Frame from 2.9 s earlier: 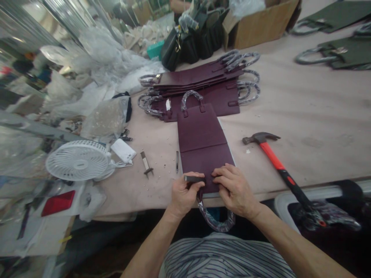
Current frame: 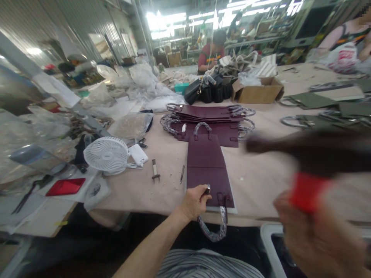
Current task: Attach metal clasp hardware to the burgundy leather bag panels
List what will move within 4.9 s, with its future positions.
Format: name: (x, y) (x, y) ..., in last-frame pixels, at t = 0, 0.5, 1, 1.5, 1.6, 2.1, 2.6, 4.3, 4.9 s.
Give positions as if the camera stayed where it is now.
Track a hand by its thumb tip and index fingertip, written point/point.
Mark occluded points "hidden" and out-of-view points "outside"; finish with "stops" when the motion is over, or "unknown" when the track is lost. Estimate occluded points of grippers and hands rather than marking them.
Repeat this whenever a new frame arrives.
red-handled claw hammer: (308, 189) (262, 190) (260, 194) (260, 194) (260, 194) (260, 194) (260, 194) hidden (251, 189)
flat metal chisel punch: (207, 191) (207, 191) (205, 192) (206, 199) (205, 200) (205, 189) (208, 190) (214, 193) (213, 191)
right hand: (264, 213)/(269, 224) (261, 193)/(261, 200) (221, 197)/(217, 198) stops

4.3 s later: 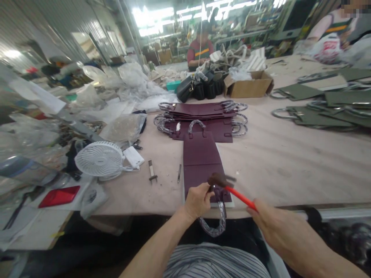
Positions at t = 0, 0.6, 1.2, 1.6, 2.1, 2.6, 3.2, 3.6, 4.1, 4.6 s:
red-handled claw hammer: hidden (247, 181) (249, 186) (249, 186) (249, 186) (249, 186) (249, 186) (249, 186) (255, 174) (284, 192)
flat metal chisel punch: (210, 188) (210, 187) (167, 170) (167, 172) (166, 175) stops
thin metal hole punch: (179, 173) (179, 173) (179, 173) (180, 166) (174, 171) (200, 182) (206, 186) stops
left hand: (209, 191)/(212, 189) (211, 191)/(213, 190) (168, 176)/(168, 176) (180, 170)/(179, 172) (178, 169)/(178, 169) (204, 181)/(204, 183) (206, 187)/(209, 189) stops

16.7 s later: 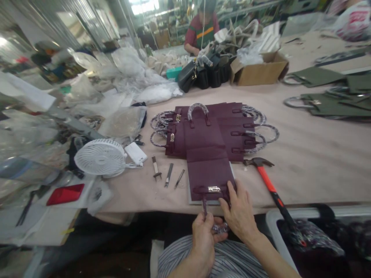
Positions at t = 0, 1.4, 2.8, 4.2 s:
two-pronged metal punch: (156, 168) (152, 169) (175, 185) (181, 189)
left hand: (212, 210)/(214, 215) (158, 168)/(156, 170) (183, 187)/(182, 185) (189, 192)/(188, 188)
right hand: (223, 197)/(228, 181) (216, 196)/(216, 182) (211, 194)/(206, 181) (208, 191)/(203, 180)

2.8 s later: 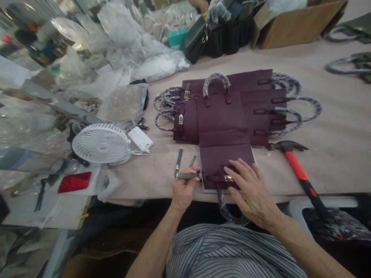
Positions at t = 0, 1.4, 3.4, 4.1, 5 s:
red-handled claw hammer: (298, 170) (298, 170) hidden (305, 172) (314, 179)
two-pronged metal punch: (189, 175) (196, 180) (211, 172) (211, 175) (243, 171)
left hand: (198, 177)/(196, 174) (205, 182)/(204, 178) (212, 179)/(217, 175) (212, 180)/(217, 177) (252, 178)/(252, 174)
right hand: (231, 185)/(224, 169) (225, 180)/(219, 168) unknown

